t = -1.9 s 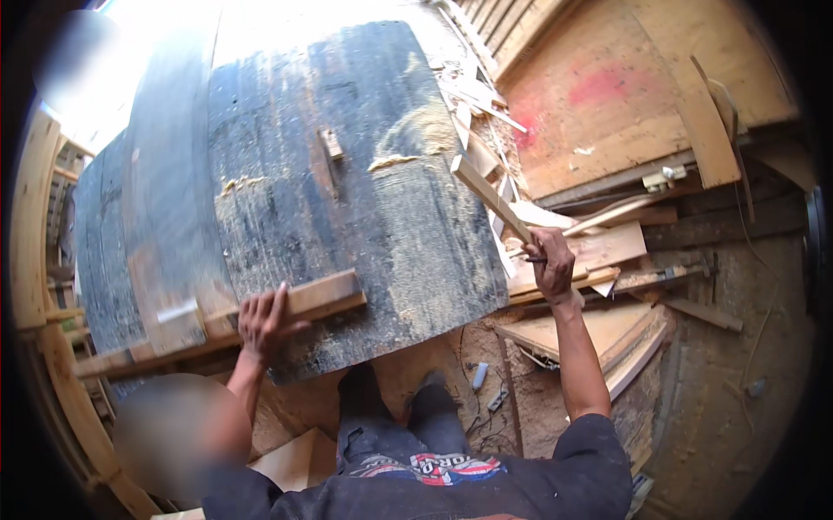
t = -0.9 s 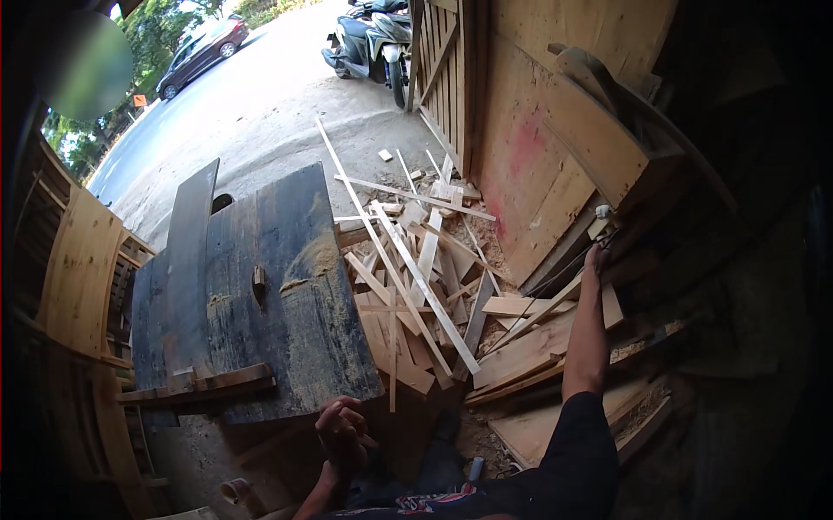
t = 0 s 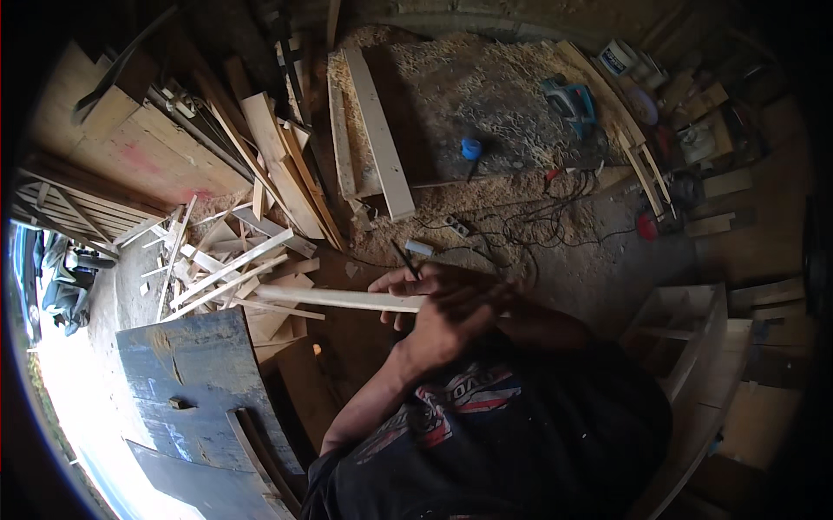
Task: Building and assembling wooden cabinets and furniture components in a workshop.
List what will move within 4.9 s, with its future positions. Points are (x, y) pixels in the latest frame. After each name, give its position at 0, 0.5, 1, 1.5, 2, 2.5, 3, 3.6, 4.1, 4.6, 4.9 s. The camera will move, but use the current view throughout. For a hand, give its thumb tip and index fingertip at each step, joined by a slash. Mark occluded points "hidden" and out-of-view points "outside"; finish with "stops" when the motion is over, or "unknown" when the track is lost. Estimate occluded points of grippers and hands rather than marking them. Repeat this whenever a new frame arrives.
long thin wooden strip: (371, 302) (520, 161) (531, 154) (505, 153) (506, 140) (509, 138) (538, 122) (493, 129) (487, 129) (486, 119) (548, 188)
teal electric hand planer: (570, 104) (570, 104) (570, 104) (570, 104) (568, 103) (606, 131) (642, 198) (604, 202) (586, 173) (560, 137) (533, 113)
dark pencil: (406, 261) (586, 201) (621, 142) (602, 139) stops
left hand: (488, 317)/(495, 299) (520, 201)/(509, 191) (532, 140)/(522, 139) (504, 144)/(489, 128) (509, 139)/(493, 126) (511, 129)/(497, 115) (535, 120)/(527, 104) (478, 107)/(469, 92) (471, 116)/(462, 103) (472, 105)/(468, 98) (451, 87)/(446, 99)
right hand: (391, 286)/(370, 290) (555, 211)/(542, 189) (612, 147)/(612, 148) (598, 145)/(598, 140) (572, 111)/(572, 106) (613, 137)/(609, 138) (646, 213)/(646, 207) (616, 223)/(617, 226) (596, 196)/(595, 192) (559, 149)/(559, 149) (525, 117)/(529, 120)

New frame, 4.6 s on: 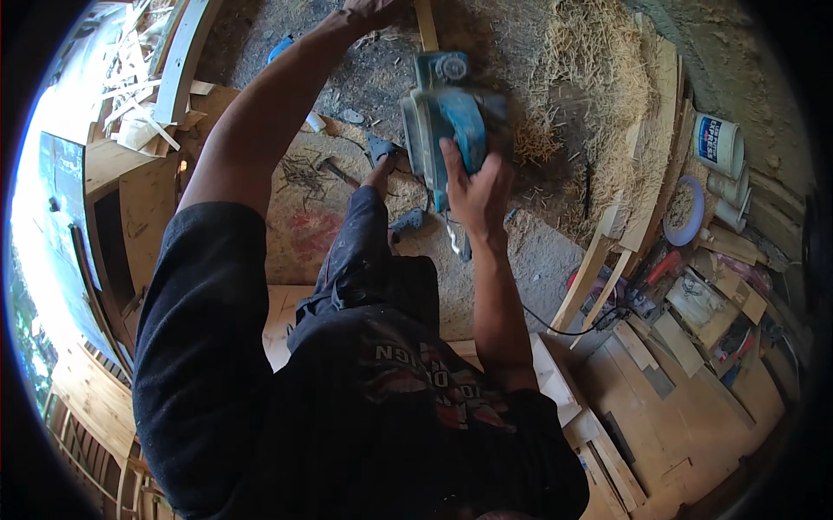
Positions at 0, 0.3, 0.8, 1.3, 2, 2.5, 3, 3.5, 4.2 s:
long thin wooden strip: (426, 23) (450, 170) (432, 53) (427, 22) outside (436, 47) (434, 33) stops
teal electric hand planer: (449, 127) (435, 53) (465, 199) (453, 127) (436, 34) outside outside (558, 104) (476, 258)
left hand: outside outside outside outside (428, 197)/(451, 170) (431, 199)/(454, 177) (438, 201)/(458, 177) (444, 73)/(430, 54) (451, 54)/(429, 26)
right hand: (442, 144)/(460, 142) (425, 49)/(450, 60) (459, 231)/(474, 224) (446, 152)/(465, 152) (423, 33)/(455, 50) outside outside (570, 106)/(570, 117) (469, 290)/(480, 288)

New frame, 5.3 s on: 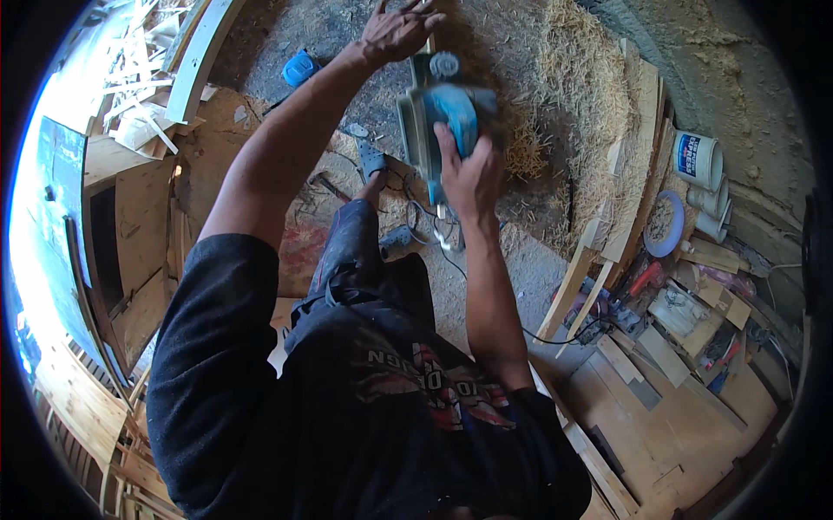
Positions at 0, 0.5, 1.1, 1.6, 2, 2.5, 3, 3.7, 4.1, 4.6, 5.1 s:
long thin wooden strip: (428, 44) (429, 30) (433, 103) (432, 55) (427, 53) (431, 68) (430, 66) (429, 40) (426, 13) (428, 2) (430, 69)
teal electric hand planer: (446, 127) (446, 113) (439, 8) outside (482, 3) (483, 219) (445, 228) (440, 118) (439, 96) (441, 78) outside
left hand: (424, 24)/(430, 11) (445, 213)/(442, 212) (439, 225)/(435, 225) (436, 230)/(433, 225) (424, 208)/(429, 207) (422, 50)/(425, 40) (424, 39)/(434, 10) (427, 21)/(432, 10) (394, 132)/(392, 130) (433, 201)/(428, 202) (433, 202)/(428, 201)
right hand: (435, 129)/(459, 131) (437, 120)/(460, 130) outside/(461, 17) outside outside/(497, 2) (485, 241)/(490, 237) (434, 263)/(454, 257) (430, 119)/(452, 125) (428, 95)/(454, 114) (433, 77)/(460, 89) outside

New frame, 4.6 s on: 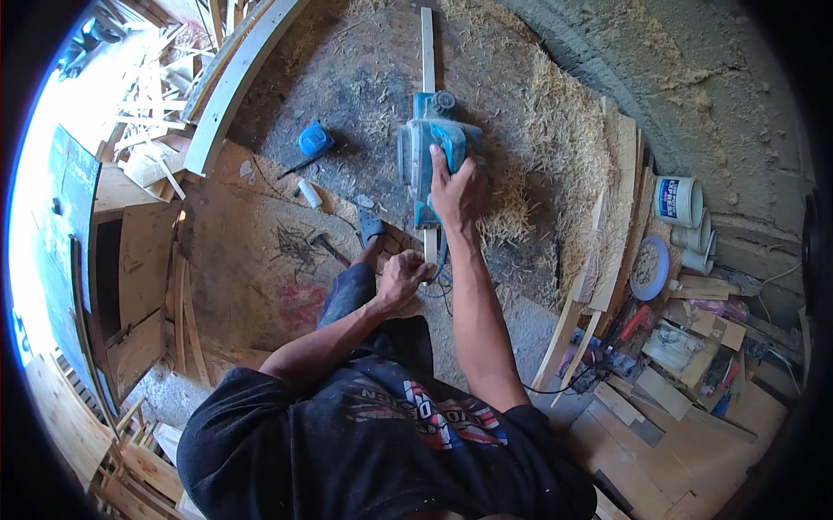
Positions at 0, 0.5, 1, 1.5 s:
long thin wooden strip: (428, 81) (429, 145) (427, 108) (428, 132)
teal electric hand planer: (439, 153) (435, 71) (428, 10) (432, 65)
right hand: (432, 153)/(456, 164) (428, 53)/(451, 74) outside/(446, 0) (427, 50)/(450, 59)

